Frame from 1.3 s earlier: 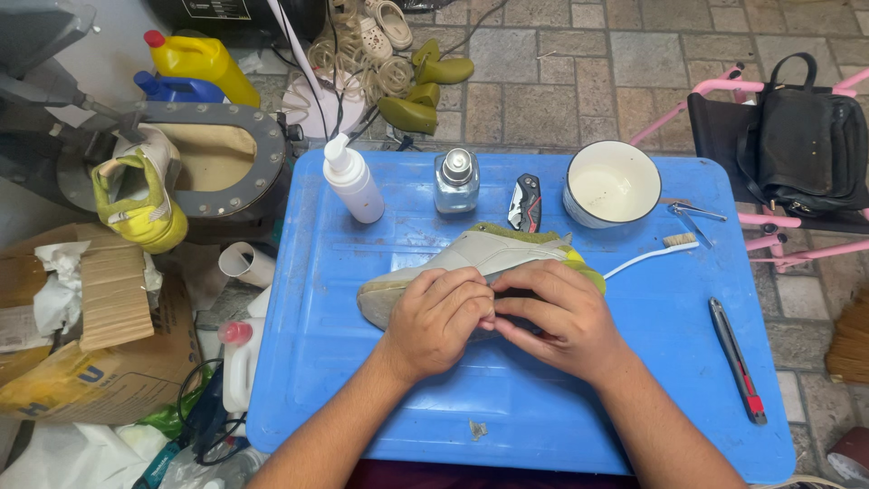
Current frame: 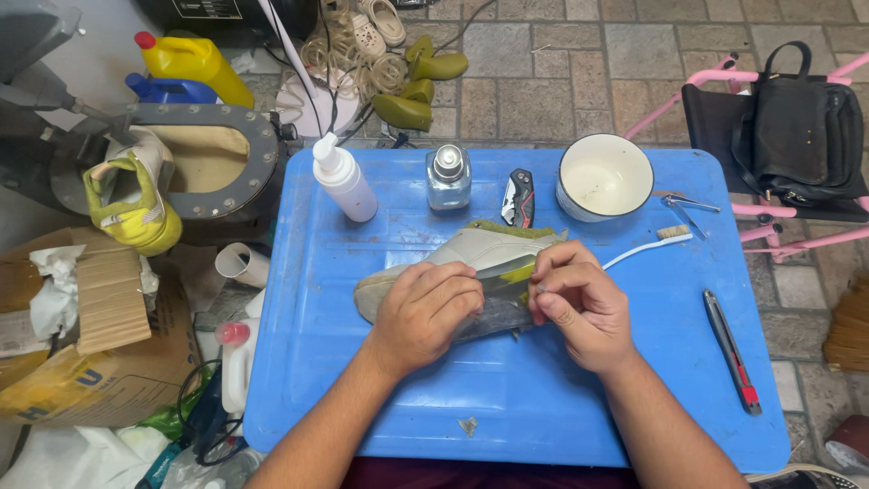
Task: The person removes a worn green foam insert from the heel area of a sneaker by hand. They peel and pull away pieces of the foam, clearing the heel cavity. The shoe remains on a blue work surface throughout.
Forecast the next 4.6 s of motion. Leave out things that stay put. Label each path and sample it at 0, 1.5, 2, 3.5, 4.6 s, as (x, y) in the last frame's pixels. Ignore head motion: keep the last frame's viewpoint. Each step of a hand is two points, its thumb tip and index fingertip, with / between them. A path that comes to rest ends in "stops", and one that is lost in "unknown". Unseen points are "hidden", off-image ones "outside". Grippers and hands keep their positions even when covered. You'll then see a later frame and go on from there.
gray and lime-green sneaker with worn sole: (464, 285) (484, 329) (473, 321) (484, 317) (479, 314)
left hand: (475, 309)/(473, 304) (498, 341)/(456, 375) (485, 334)/(469, 361) (456, 359)/(427, 377) (486, 321)/(465, 335)
right hand: (545, 300)/(545, 294) (533, 352)/(528, 281) (500, 357)/(488, 312) (524, 347)/(504, 306) (521, 348)/(505, 307)

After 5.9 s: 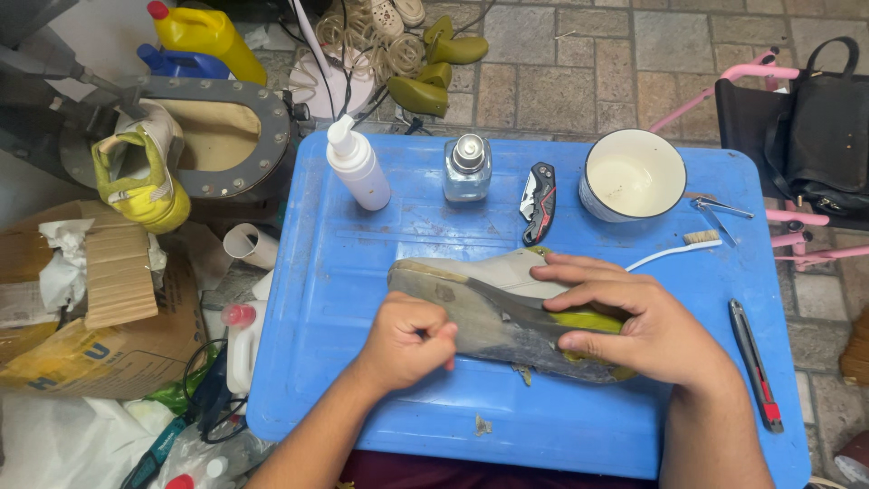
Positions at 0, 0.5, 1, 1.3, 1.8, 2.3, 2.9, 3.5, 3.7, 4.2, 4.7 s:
gray and lime-green sneaker with worn sole: (505, 312) (522, 310) (519, 291) (520, 292) (515, 290) (512, 290) (495, 286) (495, 293) (500, 290) (496, 289) (493, 289)
left hand: (458, 327)/(433, 350) (508, 339)/(533, 316) (550, 323)/(572, 311) (550, 320)/(563, 308) (555, 327)/(564, 312) (574, 356)/(557, 336) (572, 326)/(564, 313) (567, 339)/(562, 326) (564, 329)/(560, 316) (562, 333)/(558, 318) (555, 324)/(556, 315)
right hand: (565, 353)/(545, 308) (611, 354)/(585, 302) (607, 280)/(586, 263) (608, 273)/(585, 263) (603, 273)/(581, 266) (603, 265)/(581, 262) (587, 267)/(564, 263) (581, 271)/(560, 268) (588, 275)/(591, 263) (564, 329)/(562, 313) (566, 325)/(570, 315)

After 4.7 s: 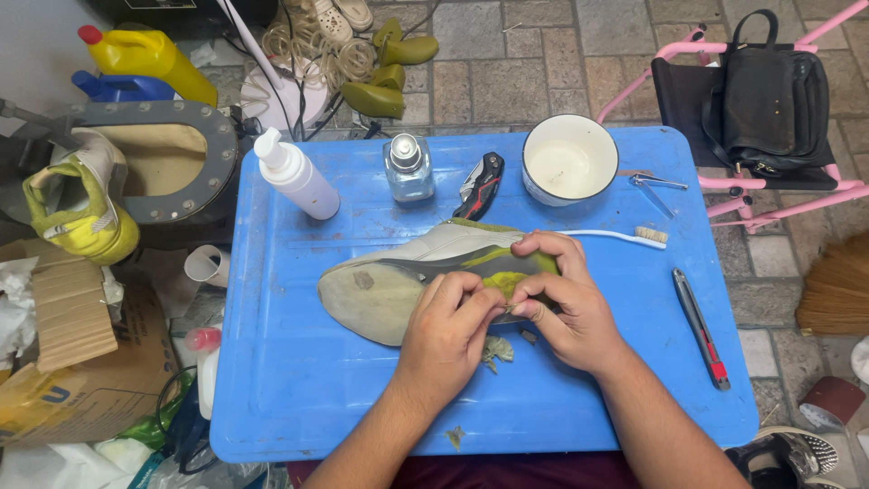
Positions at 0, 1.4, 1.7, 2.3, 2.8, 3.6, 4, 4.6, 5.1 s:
gray and lime-green sneaker with worn sole: (437, 283) (440, 283) (438, 283) (437, 282) (431, 287) (431, 287) (439, 296) stops
left hand: (498, 311)/(498, 301) (514, 318)/(510, 298) (511, 326)/(506, 313) (540, 327)/(550, 306) (545, 316)/(546, 287) (498, 325)/(542, 249) (516, 314)/(544, 249) (524, 296)/(549, 252) (523, 311)/(542, 249)
right hand: (512, 310)/(514, 300) (560, 273)/(546, 254) (557, 285)/(538, 261) (554, 275)/(535, 249) (551, 268)/(529, 246) (552, 306)/(556, 282) (542, 293)/(552, 282) (536, 300)/(550, 291) (545, 299)/(555, 293)

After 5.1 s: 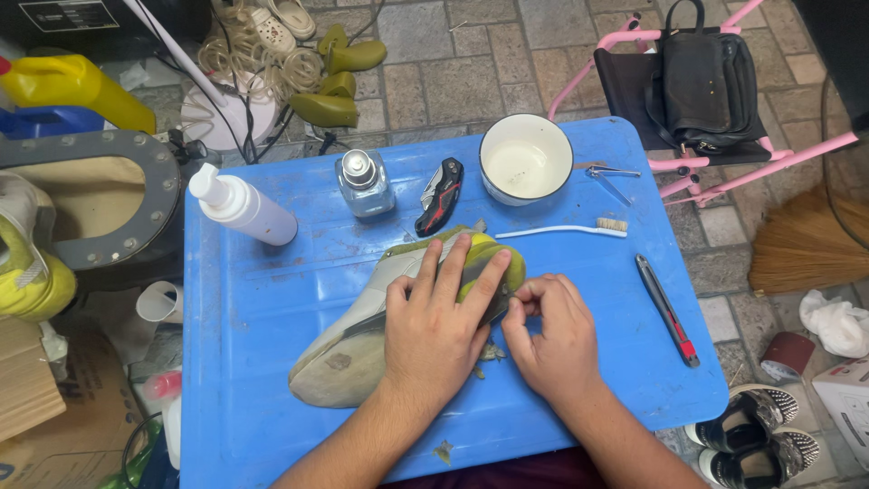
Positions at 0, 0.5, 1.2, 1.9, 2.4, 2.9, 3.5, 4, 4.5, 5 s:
left hand: (492, 315)/(503, 253) (488, 309)/(505, 253) (496, 323)/(507, 262) (499, 308)/(503, 288) (497, 302)/(497, 282) (508, 309)/(501, 296) (495, 314)/(498, 294) (497, 309)/(496, 288) (506, 318)/(507, 287) (508, 305)/(505, 283)

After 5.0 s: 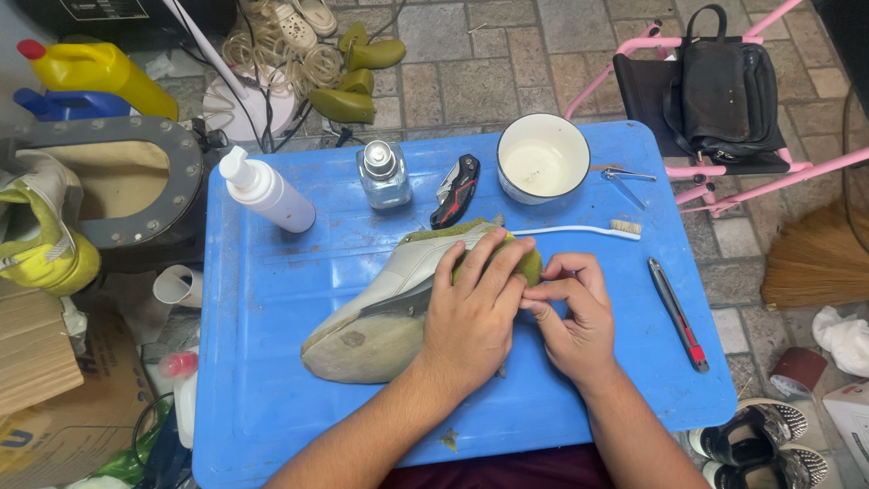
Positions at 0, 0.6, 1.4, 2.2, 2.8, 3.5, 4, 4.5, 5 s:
right hand: (521, 301)/(529, 290) (505, 334)/(529, 255) (520, 290)/(521, 284) (535, 290)/(530, 287) (532, 290)/(529, 289) (559, 288)/(553, 267) (528, 305)/(529, 286) (535, 293)/(538, 284) (538, 293)/(538, 289)

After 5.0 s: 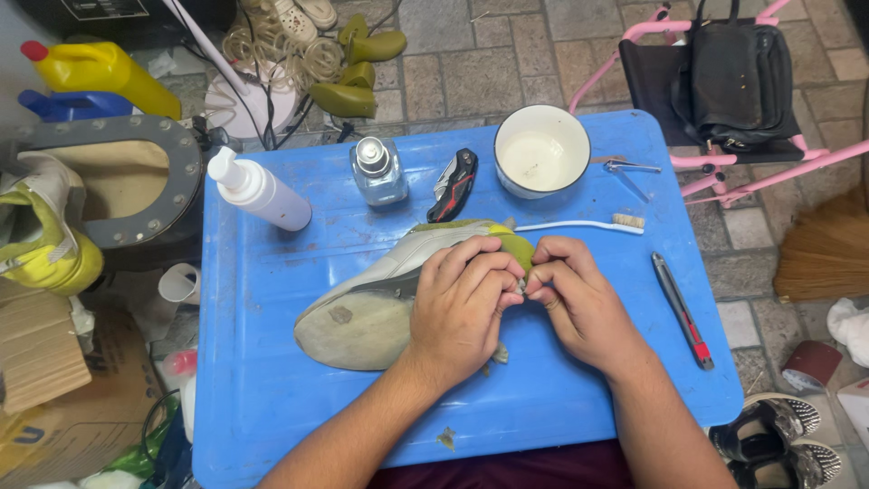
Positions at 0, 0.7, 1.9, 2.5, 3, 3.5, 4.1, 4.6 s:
left hand: (517, 295)/(514, 283) (521, 309)/(524, 292) (519, 301)/(509, 294) (532, 313)/(531, 290) (509, 304)/(504, 291) (514, 326)/(508, 314) (508, 327)/(506, 316) (503, 329)/(503, 316)
right hand: (534, 292)/(533, 287) (534, 292)/(534, 294) (527, 294)/(531, 296) (556, 276)/(553, 260) (500, 317)/(513, 249) (493, 330)/(504, 256) (484, 330)/(494, 255) (484, 338)/(493, 259)

